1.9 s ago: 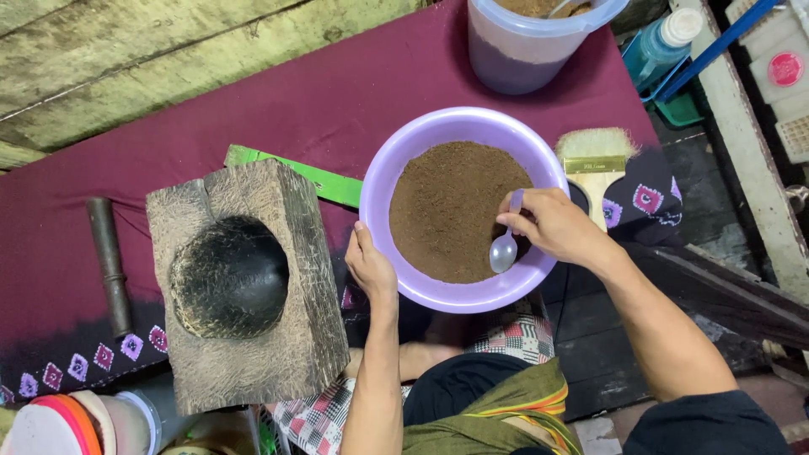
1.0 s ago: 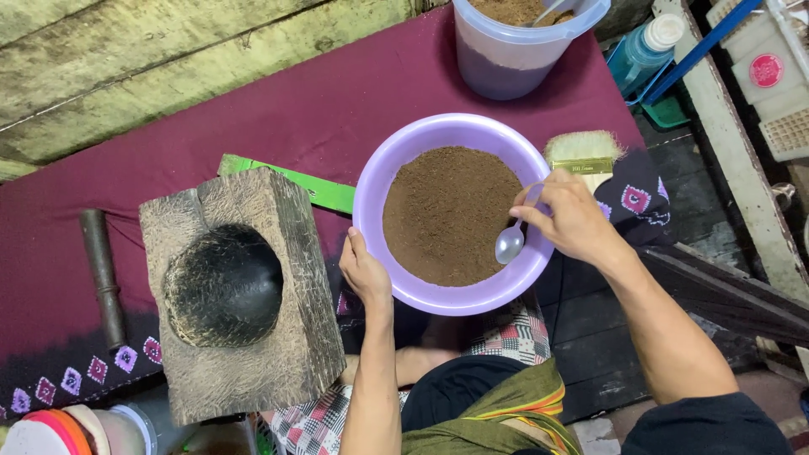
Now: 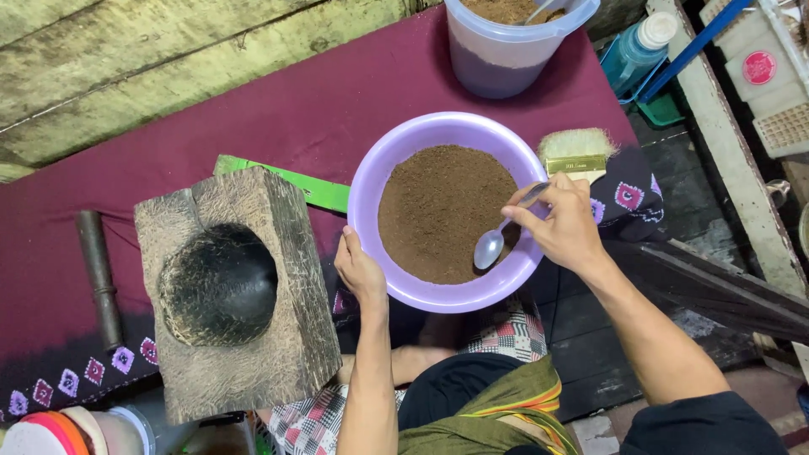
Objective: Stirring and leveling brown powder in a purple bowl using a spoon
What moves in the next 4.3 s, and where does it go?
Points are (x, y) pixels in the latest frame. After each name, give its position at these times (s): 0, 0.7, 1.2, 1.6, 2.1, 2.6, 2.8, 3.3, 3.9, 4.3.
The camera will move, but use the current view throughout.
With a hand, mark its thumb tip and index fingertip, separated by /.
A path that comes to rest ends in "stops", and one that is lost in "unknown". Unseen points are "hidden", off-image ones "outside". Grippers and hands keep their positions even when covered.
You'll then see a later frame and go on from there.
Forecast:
metal spoon: (501, 231) (480, 240) (461, 243) (454, 237) (448, 228) (439, 229) (443, 229) (431, 225) (421, 213) (412, 199)
right hand: (503, 212)/(517, 212) (477, 226)/(490, 223) (459, 227)/(462, 220) (450, 223)/(457, 218) (449, 210)/(456, 205) (436, 213)/(442, 207) (444, 208)/(449, 205) (434, 207)/(440, 205) (422, 192)/(427, 188) (415, 179)/(423, 177)

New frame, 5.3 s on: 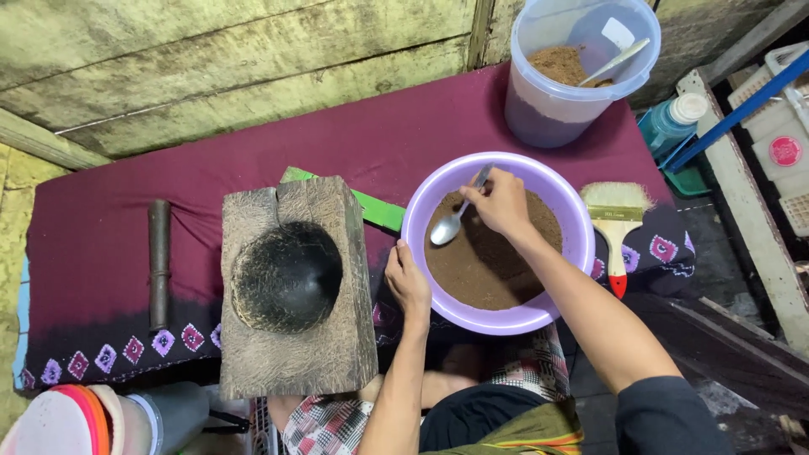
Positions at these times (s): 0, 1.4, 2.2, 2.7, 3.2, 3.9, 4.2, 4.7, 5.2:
metal spoon: (459, 214) (463, 191) (470, 188) (468, 197) (459, 204) (459, 202) (454, 203) (452, 208) (460, 204)
right hand: (459, 195)/(467, 192) (473, 174)/(480, 173) (486, 171)/(492, 173) (476, 179)/(481, 175) (465, 185)/(468, 183) (465, 183)/(469, 182) (460, 187)/(463, 184) (456, 190)/(461, 189) (468, 185)/(472, 184)

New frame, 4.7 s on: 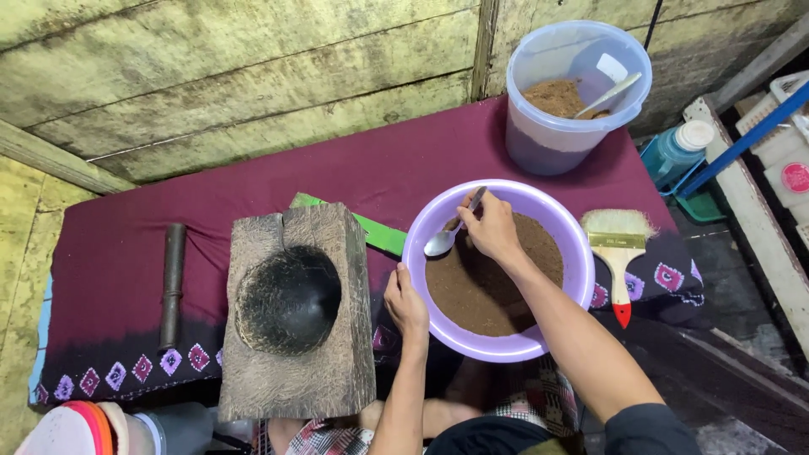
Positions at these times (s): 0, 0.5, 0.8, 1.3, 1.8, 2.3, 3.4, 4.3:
metal spoon: (454, 230) (463, 226) (460, 226) (455, 233) (455, 233) (472, 219) (496, 210) (498, 221)
right hand: (458, 213)/(463, 212) (470, 207)/(475, 206) (469, 208)/(472, 207) (461, 214)/(466, 213) (459, 216)/(464, 213) (480, 203)/(483, 202) (510, 195)/(516, 195) (511, 209)/(514, 209)

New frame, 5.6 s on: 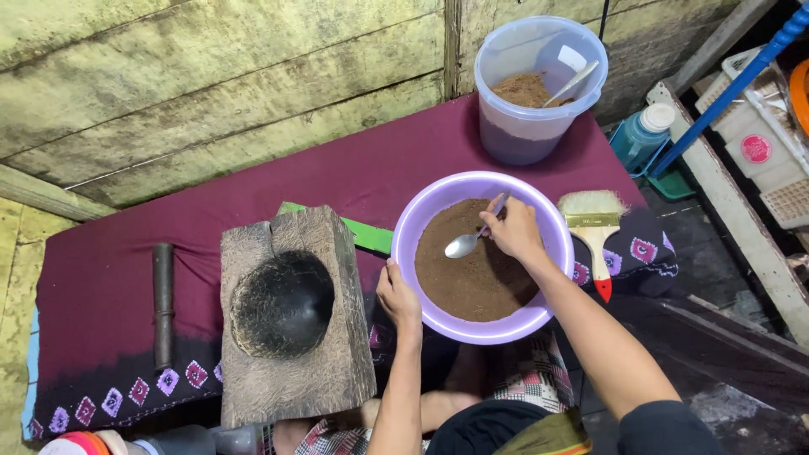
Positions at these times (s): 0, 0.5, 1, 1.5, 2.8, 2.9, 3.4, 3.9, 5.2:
metal spoon: (478, 234) (466, 234) (468, 242) (469, 242) (482, 253) (487, 257) (488, 228) (502, 240) (482, 215)
right hand: (487, 216)/(490, 217) (477, 214)/(480, 216) (475, 220)/(477, 221) (479, 223)/(479, 224) (491, 232)/(494, 231) (493, 238)/(495, 237) (501, 211)/(505, 214) (512, 223)/(514, 223) (485, 211)/(492, 211)

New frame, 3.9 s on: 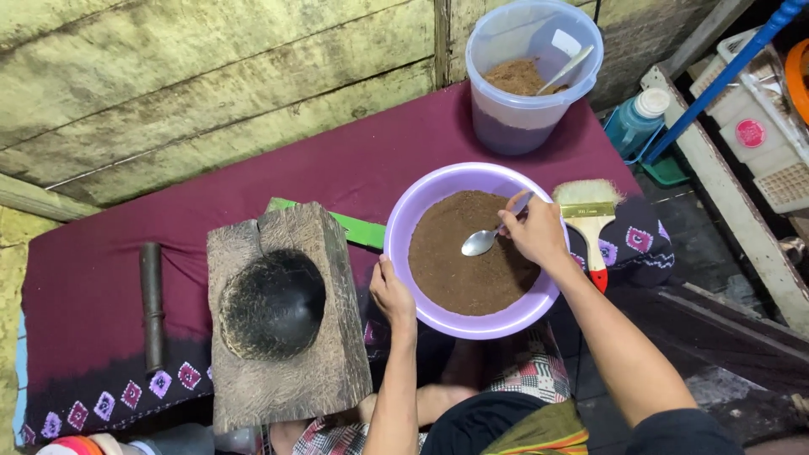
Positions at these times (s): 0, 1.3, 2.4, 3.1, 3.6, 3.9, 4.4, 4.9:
metal spoon: (496, 231) (474, 206) (465, 202) (454, 216) (443, 228) (439, 239) (441, 232) (482, 211)
right hand: (505, 214)/(507, 214) (477, 202)/(484, 201) (471, 199)/(472, 198) (462, 206)/(463, 208) (452, 218)/(455, 219) (446, 229)/(449, 229) (448, 224)/(450, 223) (483, 205)/(485, 205)

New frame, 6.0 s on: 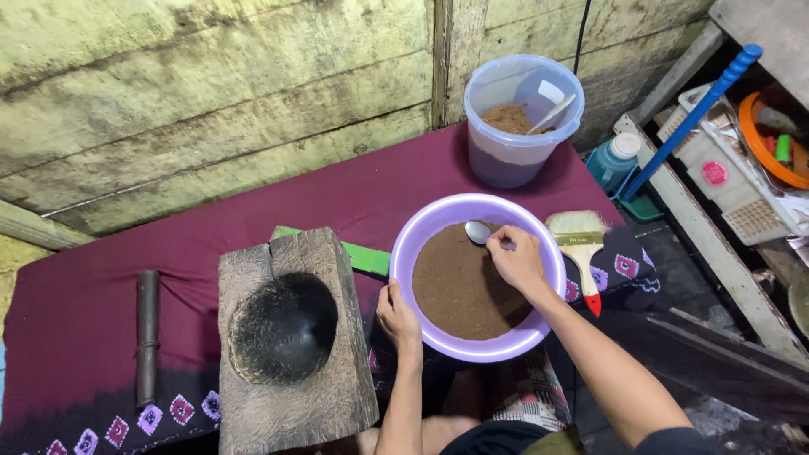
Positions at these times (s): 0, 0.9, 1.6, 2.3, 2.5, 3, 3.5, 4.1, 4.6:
metal spoon: (490, 238) (496, 235) (504, 243) (496, 241) (496, 246) (475, 243) (460, 245) (455, 248) (469, 248)
left hand: (393, 283)/(404, 287) (393, 281)/(404, 285) (439, 234)/(408, 223) (432, 232)/(407, 222) (431, 233)/(407, 223) (418, 239)/(405, 224) stops
right hand: (492, 243)/(491, 249) (499, 240)/(498, 242) (508, 252)/(500, 256) (494, 257)/(488, 260) (494, 260)/(488, 264) (478, 261)/(469, 264) (462, 261)/(453, 265) (458, 259)/(454, 272) (472, 262)/(460, 268)

